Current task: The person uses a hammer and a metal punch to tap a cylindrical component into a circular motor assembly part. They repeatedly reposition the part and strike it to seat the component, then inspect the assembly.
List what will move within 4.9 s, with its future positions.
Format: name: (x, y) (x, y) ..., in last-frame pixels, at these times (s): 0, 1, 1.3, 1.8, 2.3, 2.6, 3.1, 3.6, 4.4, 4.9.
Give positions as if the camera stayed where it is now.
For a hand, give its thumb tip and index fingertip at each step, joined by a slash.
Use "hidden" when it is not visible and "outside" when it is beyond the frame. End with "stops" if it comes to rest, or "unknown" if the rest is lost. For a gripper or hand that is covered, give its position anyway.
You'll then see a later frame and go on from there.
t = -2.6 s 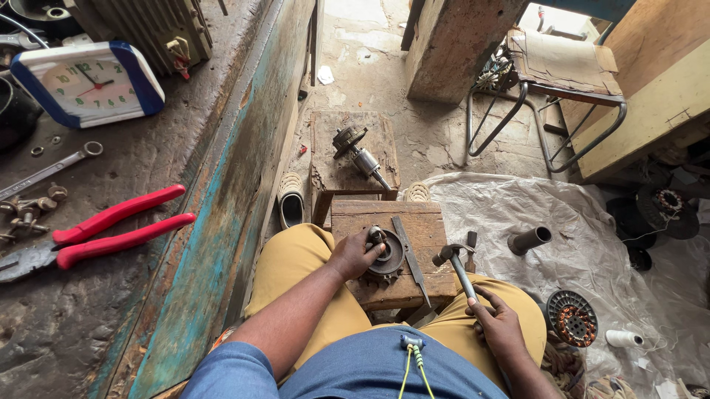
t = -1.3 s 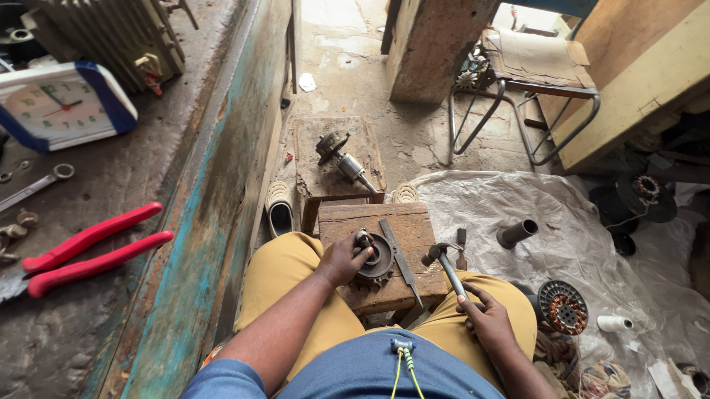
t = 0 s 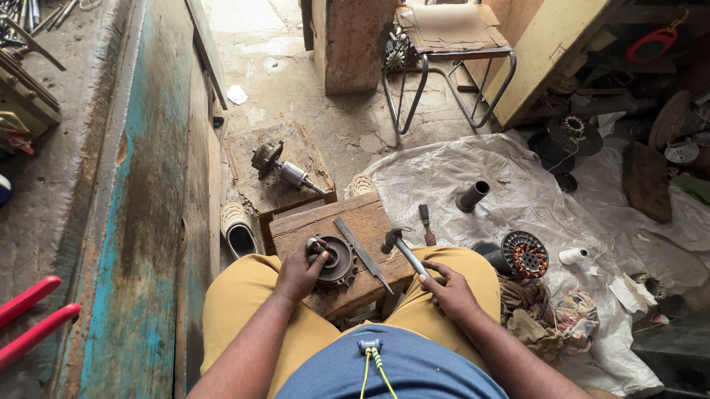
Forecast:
claw hammer with metal handle: (414, 262) (415, 261) (416, 261) (418, 261) (419, 260) (421, 261) (419, 258) (410, 235) (369, 224) (360, 219)
short metal punch: (314, 246) (314, 243) (329, 236) (332, 232) (332, 232) (326, 229) (332, 231) (339, 235) (331, 234) (327, 237)
left hand: (326, 254)/(323, 246) (325, 247)/(322, 241) (338, 244)/(329, 236) (338, 247)/(329, 226) (336, 244)/(329, 230) (329, 242)/(322, 228) (335, 245)/(328, 230) (339, 251)/(336, 235) (333, 250)/(328, 236) (331, 252)/(324, 239)
right hand: (421, 278)/(424, 263) (422, 278)/(425, 263) (425, 279)/(426, 263) (429, 278)/(429, 265) (428, 277)/(429, 263) (431, 279)/(431, 264) (430, 276)/(430, 261) (418, 249)/(415, 231) (385, 239)/(381, 221) (376, 235)/(368, 217)

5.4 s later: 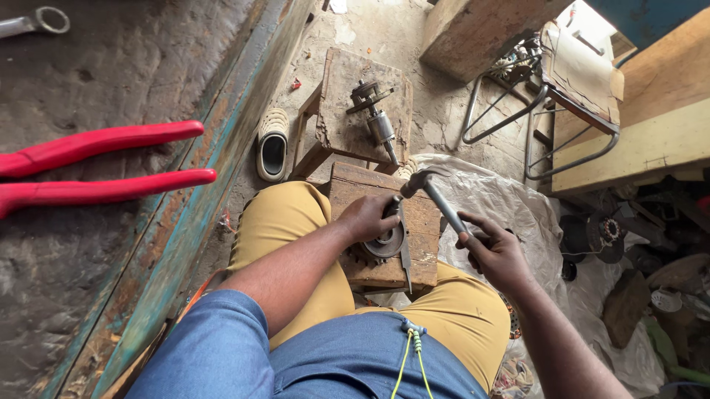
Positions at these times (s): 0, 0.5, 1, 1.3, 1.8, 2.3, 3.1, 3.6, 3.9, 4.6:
claw hammer with metal handle: (448, 213) (443, 219) (441, 230) (443, 237) (447, 253) (448, 256) (452, 250) (453, 250) (463, 269) (456, 285)
left hand: (397, 219)/(393, 208) (401, 221)/(396, 209) (401, 223)/(394, 214) (399, 225)/(402, 209) (401, 226)/(401, 218) (401, 227)/(402, 215) (407, 225)/(402, 213) (405, 222)/(400, 211) (402, 217)/(393, 205) (393, 218)/(384, 191)
right hand: (461, 237)/(459, 215) (455, 244)/(454, 219) (451, 257)/(452, 231) (449, 264)/(452, 237) (451, 279)/(455, 255) (451, 283)/(456, 259) (454, 275)/(457, 253) (457, 272)/(459, 250) (469, 293)/(469, 276) (459, 306)/(458, 292)

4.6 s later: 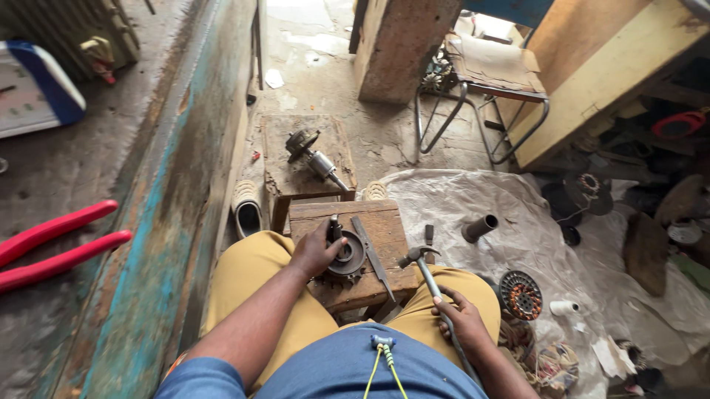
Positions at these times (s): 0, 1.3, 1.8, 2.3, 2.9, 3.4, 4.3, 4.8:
short metal punch: (334, 228) (330, 234) (331, 234) (334, 233) (355, 243) (334, 233) (333, 243) (334, 244)
left hand: (346, 241)/(332, 221) (343, 236)/(330, 232) (342, 235)/(331, 231) (345, 240)/(341, 233) (354, 246)/(354, 240) (342, 233)/(335, 231) stops

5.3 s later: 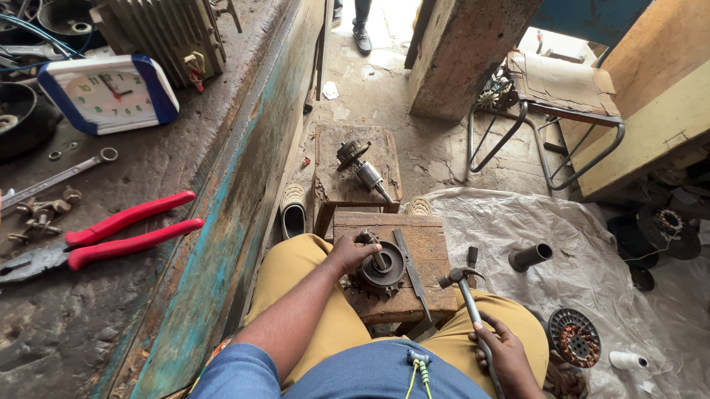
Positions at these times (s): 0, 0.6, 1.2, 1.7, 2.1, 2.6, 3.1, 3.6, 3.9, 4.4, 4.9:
claw hammer with metal handle: (472, 307) (472, 309) (472, 309) (473, 309) (472, 308) (473, 308) (473, 308) (473, 309) (503, 321) (512, 319) (493, 318)
right hand: (479, 326)/(478, 315) (479, 326)/(477, 317) (479, 327)/(478, 316) (482, 328)/(480, 317) (481, 327)/(479, 316) (480, 327)/(479, 315) (480, 327)/(478, 315) (483, 326)/(479, 316) (538, 320)/(496, 316) (562, 324)/(500, 315) (508, 322)/(489, 323)

